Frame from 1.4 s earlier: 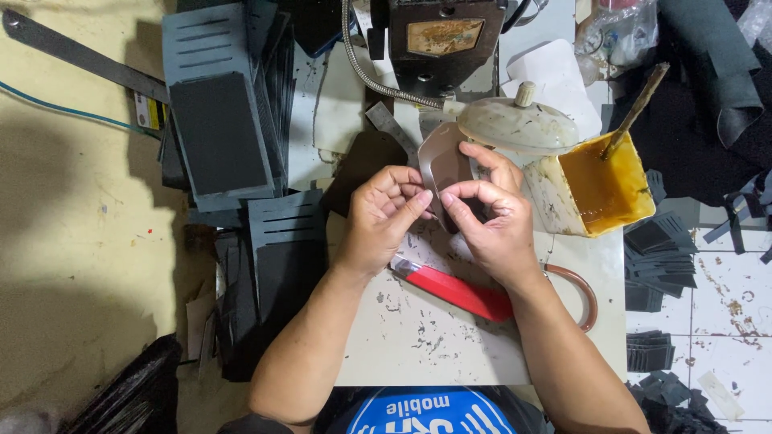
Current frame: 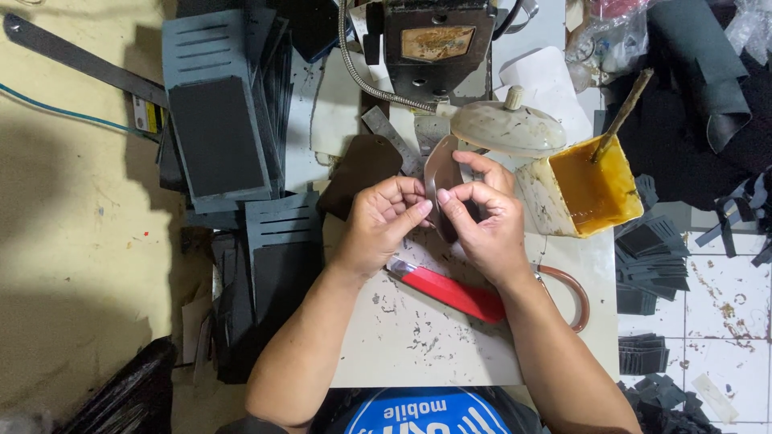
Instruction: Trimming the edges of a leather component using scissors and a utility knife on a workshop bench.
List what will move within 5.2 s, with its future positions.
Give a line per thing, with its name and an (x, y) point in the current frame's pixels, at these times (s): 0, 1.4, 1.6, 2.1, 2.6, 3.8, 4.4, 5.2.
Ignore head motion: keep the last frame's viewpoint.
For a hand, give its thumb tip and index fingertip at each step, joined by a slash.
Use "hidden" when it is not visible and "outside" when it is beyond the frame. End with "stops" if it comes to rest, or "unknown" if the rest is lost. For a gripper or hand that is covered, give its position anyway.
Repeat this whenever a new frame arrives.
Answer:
brown leather piece with window cutout: (448, 178) (442, 177) (439, 175) (436, 174) stops
left hand: (431, 204)/(431, 192) (423, 200)/(423, 189) (418, 196)/(420, 185) stops
right hand: (440, 195)/(443, 203) (433, 200)/(443, 197) (433, 201)/(441, 198) (432, 206)/(438, 201) (431, 210)/(440, 198) (428, 204)/(435, 199) (428, 202)/(424, 187) (437, 203)/(424, 187)

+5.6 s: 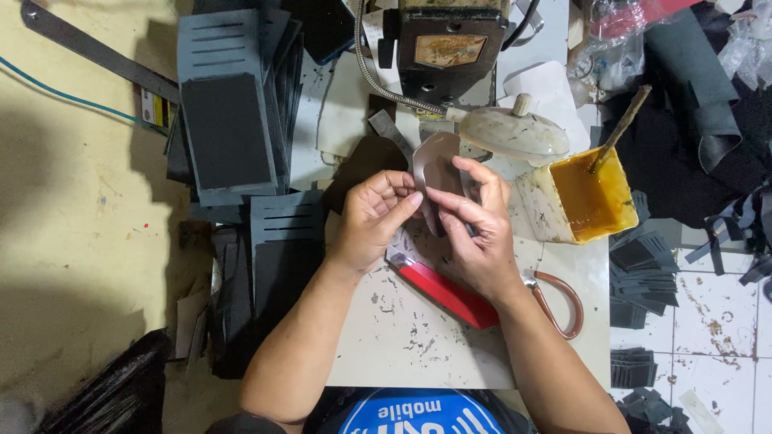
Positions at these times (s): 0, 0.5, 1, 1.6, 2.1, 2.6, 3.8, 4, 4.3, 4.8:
brown leather piece with window cutout: (438, 176) (431, 172) (428, 165) (426, 174) (423, 175) (422, 177) (430, 181) (441, 183) (448, 189) (435, 201)
left hand: (421, 196)/(418, 183) (415, 187)/(410, 176) (407, 188)/(401, 178) (425, 190)/(420, 179) (432, 198)/(427, 184) (436, 205)/(427, 185) (390, 179)/(395, 173) (399, 184)/(404, 176) (407, 189)/(412, 184) (386, 188)/(389, 173)
right hand: (442, 209)/(427, 190) (442, 210)/(426, 195) (458, 197)/(492, 155) (468, 193)/(480, 155) (466, 193)/(476, 155) (466, 193)/(476, 155) (473, 195)/(483, 160) (459, 196)/(485, 149) (459, 196)/(485, 158) (494, 276)/(499, 234)

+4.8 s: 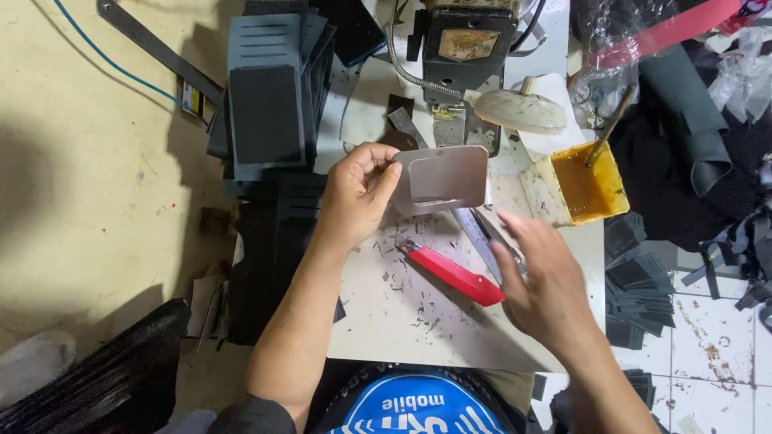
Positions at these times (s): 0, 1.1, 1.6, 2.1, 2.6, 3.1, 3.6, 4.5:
brown leather piece with window cutout: (442, 180) (454, 240) (455, 245) (459, 247) (463, 249) (465, 249) (466, 245) (469, 242)
scissors with copper-brown handles: (513, 256) (446, 347) (448, 338) stops
left hand: (400, 166)/(403, 155) (408, 236)/(419, 220) (416, 238)/(427, 222) (422, 243)/(433, 226) (424, 246)/(434, 230) stops
right hand: (493, 250)/(497, 212) (452, 368)/(427, 357) (460, 357)/(425, 345) (448, 352)/(424, 338) (448, 355)/(428, 343) (447, 359)/(429, 346) (447, 359)/(429, 345) (445, 354)/(423, 341)

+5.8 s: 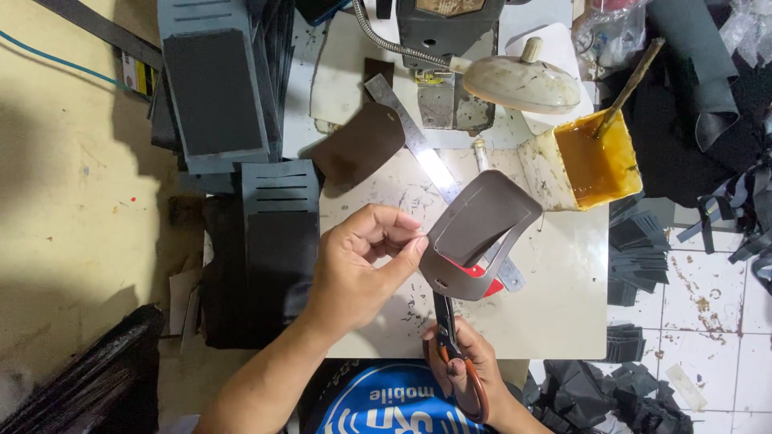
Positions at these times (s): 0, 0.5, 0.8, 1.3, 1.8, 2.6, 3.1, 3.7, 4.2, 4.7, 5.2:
brown leather piece with window cutout: (478, 230) (472, 224) (475, 219) (463, 220) (461, 216) (457, 211) (456, 213) (452, 207) (448, 211) (435, 219) (414, 224)
scissors with copper-brown handles: (446, 334) (443, 333) (443, 330) (444, 328) (444, 329) (443, 330) (442, 327) (439, 323) (438, 323) (438, 321) (495, 327)
left hand: (425, 244)/(419, 230) (421, 247)/(402, 245) (423, 249)/(401, 244) (423, 237)/(410, 204) (420, 241)/(396, 235) (420, 245)/(392, 248) (416, 244)/(385, 250) (418, 244)/(390, 251) (414, 246)/(390, 248) (412, 229)/(396, 206) (399, 225)/(368, 174)
right hand: (452, 360)/(423, 339) (448, 359)/(423, 338) (457, 361)/(420, 335) (449, 351)/(424, 333) (450, 354)/(421, 337) (446, 353)/(422, 336) (449, 353)/(420, 331) (442, 347)/(421, 330) (443, 344)/(417, 328) (435, 342)/(420, 327) (483, 346)/(477, 309)

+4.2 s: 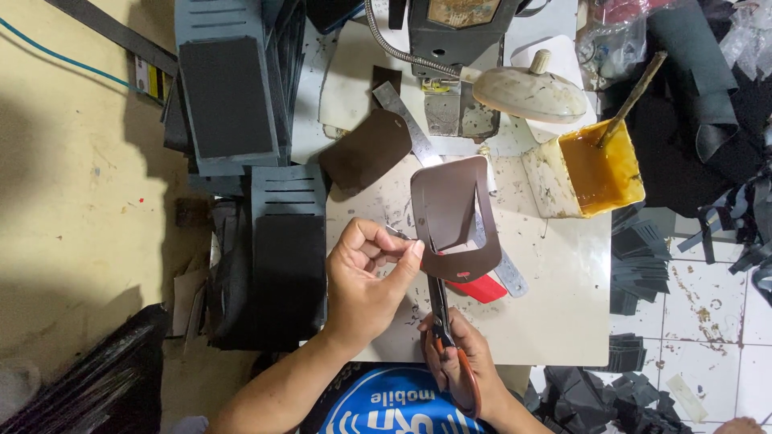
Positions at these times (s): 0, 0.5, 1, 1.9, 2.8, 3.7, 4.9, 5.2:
brown leather piece with window cutout: (454, 217) (441, 224) (418, 229) (408, 251) (409, 268) (401, 267) (416, 263) (418, 264)
scissors with copper-brown handles: (440, 328) (440, 326) (495, 334) (527, 245) stops
left hand: (419, 250)/(395, 252) (418, 233)/(403, 210) (404, 229)/(374, 177) (390, 243)/(382, 214) (385, 270)/(377, 220) (396, 294)/(390, 279) (404, 270)/(403, 265) (408, 263)/(400, 268)
right hand: (445, 349)/(419, 332) (437, 347)/(422, 332) (483, 352)/(478, 315) (437, 292)/(453, 263) (431, 286)/(414, 280) (425, 285)/(416, 272) (446, 281)/(445, 273) (442, 284)/(432, 262)

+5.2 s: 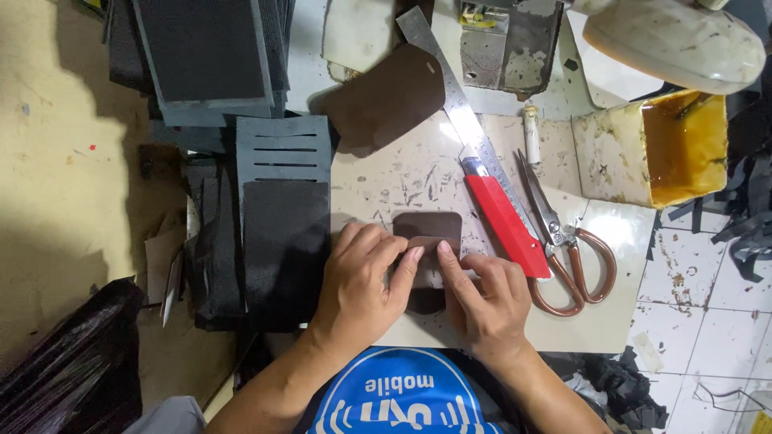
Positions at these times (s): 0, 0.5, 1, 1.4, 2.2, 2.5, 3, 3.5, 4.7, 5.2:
brown leather piece with window cutout: (427, 250) (425, 249) (423, 249) (424, 247) (422, 245) (424, 244) (423, 244) (422, 244) (423, 233) (438, 149)
left hand: (416, 249)/(405, 254) (414, 245)/(407, 244) (419, 267)/(431, 240) (418, 280)/(424, 243) (419, 287)/(423, 239) (419, 287)/(425, 237) (420, 287)/(426, 240) (426, 283)/(428, 238) (427, 253)/(405, 198) (426, 109)/(431, 108)
right hand: (453, 273)/(443, 248) (450, 286)/(440, 253) (447, 279)/(437, 242) (445, 280)/(434, 240) (444, 274)/(435, 236) (443, 273)/(434, 236) (443, 278)/(438, 238) (437, 279)/(436, 237) (446, 261)/(438, 253) (477, 170)/(519, 112)

